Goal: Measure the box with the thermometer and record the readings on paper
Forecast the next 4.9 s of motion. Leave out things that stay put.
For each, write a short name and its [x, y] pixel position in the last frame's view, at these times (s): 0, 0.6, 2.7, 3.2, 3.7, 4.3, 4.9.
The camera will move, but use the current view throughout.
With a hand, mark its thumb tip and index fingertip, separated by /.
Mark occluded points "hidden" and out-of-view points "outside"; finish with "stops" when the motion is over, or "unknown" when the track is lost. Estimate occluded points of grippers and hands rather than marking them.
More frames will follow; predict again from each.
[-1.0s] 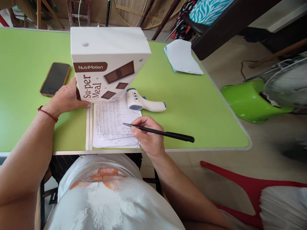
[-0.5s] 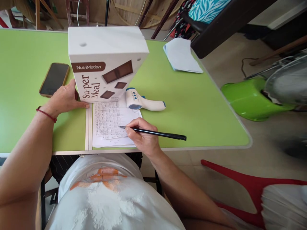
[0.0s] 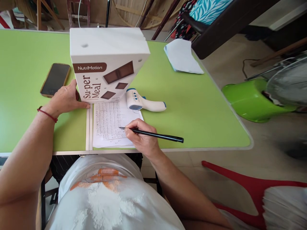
black pen: [153, 134] [153, 134] [158, 134] [155, 133] [154, 133] [138, 122] [134, 123]
right hand: [127, 128]/[129, 133] [128, 129]/[130, 134] [131, 128]/[132, 133] [129, 127]/[131, 133] [129, 127]/[130, 132] [153, 117]/[145, 118] [143, 111]/[141, 103]

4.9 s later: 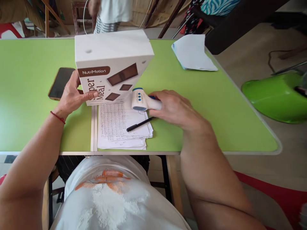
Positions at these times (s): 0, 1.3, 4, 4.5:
black pen: [140, 124] [140, 124] [167, 139] [165, 140]
white and blue infrared thermometer: [148, 102] [122, 129] [153, 102] [153, 102]
right hand: [149, 112]/[147, 103] [110, 136]/[112, 136] [135, 131]/[138, 133] [135, 130]/[138, 135]

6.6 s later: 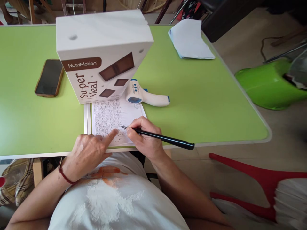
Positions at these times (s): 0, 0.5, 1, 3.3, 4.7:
white NutriMotion Super Meal box: [102, 59] [102, 59] [102, 59] [103, 62] [114, 75]
black pen: [158, 137] [159, 136] [159, 136] [135, 119] [135, 119]
white and blue infrared thermometer: [146, 96] [146, 96] [146, 96] [141, 95] [121, 127]
left hand: [107, 152]/[115, 130] [108, 152]/[115, 130] [107, 152]/[115, 130] [94, 96]/[81, 71] [103, 107]/[93, 89]
right hand: [129, 127]/[133, 133] [129, 128]/[134, 133] [130, 127]/[134, 132] [141, 103]/[139, 91] [113, 137]/[111, 135]

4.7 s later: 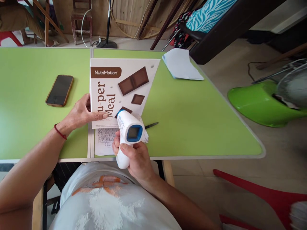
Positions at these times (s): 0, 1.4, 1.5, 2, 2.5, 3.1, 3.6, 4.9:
white NutriMotion Super Meal box: [121, 91] [111, 79] stops
black pen: [149, 126] [149, 126] [149, 126] [191, 143] [154, 147] [152, 147] [153, 147] [154, 149]
white and blue infrared thermometer: [127, 135] [147, 112] stops
left hand: [110, 117]/[101, 101] [95, 111]/[87, 96] [93, 116]/[83, 112] [110, 138]/[116, 139] stops
right hand: [118, 144]/[116, 143] [150, 117]/[147, 113] [153, 122]/[147, 121] [148, 133]/[151, 135] [127, 137]/[132, 142] stops

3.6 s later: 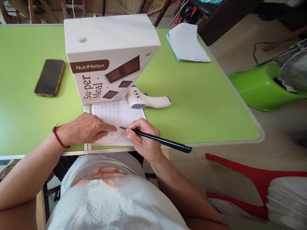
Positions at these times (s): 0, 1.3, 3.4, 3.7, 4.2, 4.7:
black pen: [156, 139] [156, 140] [178, 147] [144, 125] [139, 115] [139, 115]
white and blue infrared thermometer: [147, 100] [147, 100] [147, 100] [147, 100] [146, 101] [147, 94]
left hand: [106, 131]/[115, 131] [105, 131]/[115, 130] [106, 132]/[106, 136] [96, 95]/[84, 106] [95, 102]/[65, 53] [95, 96]/[60, 49]
right hand: [127, 129]/[131, 134] [128, 129]/[133, 135] [144, 125]/[145, 125] [158, 119]/[150, 118] [154, 108]/[150, 101] [147, 103]/[148, 89]

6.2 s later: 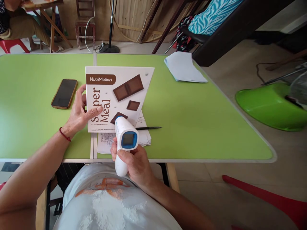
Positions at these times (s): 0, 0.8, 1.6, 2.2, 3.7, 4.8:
white NutriMotion Super Meal box: [117, 98] [96, 73] [95, 73] [90, 72] [93, 73] [109, 78]
black pen: [146, 128] [146, 128] [146, 128] [146, 128] [138, 123] [139, 132]
white and blue infrared thermometer: [124, 141] [166, 105] [159, 110] [167, 109] stops
stack of handwritten record sheets: [107, 141] [107, 141] [107, 141] [107, 141] [128, 139] [136, 149]
left hand: [101, 111]/[91, 86] [89, 99]/[68, 68] [90, 101]/[67, 74] [88, 98]/[63, 75] [89, 98]/[63, 71] [117, 162]/[129, 150]
right hand: [115, 150]/[116, 150] [154, 122]/[157, 111] [156, 116]/[155, 107] [154, 131]/[147, 127] [128, 127]/[127, 119] [128, 135]/[126, 124]

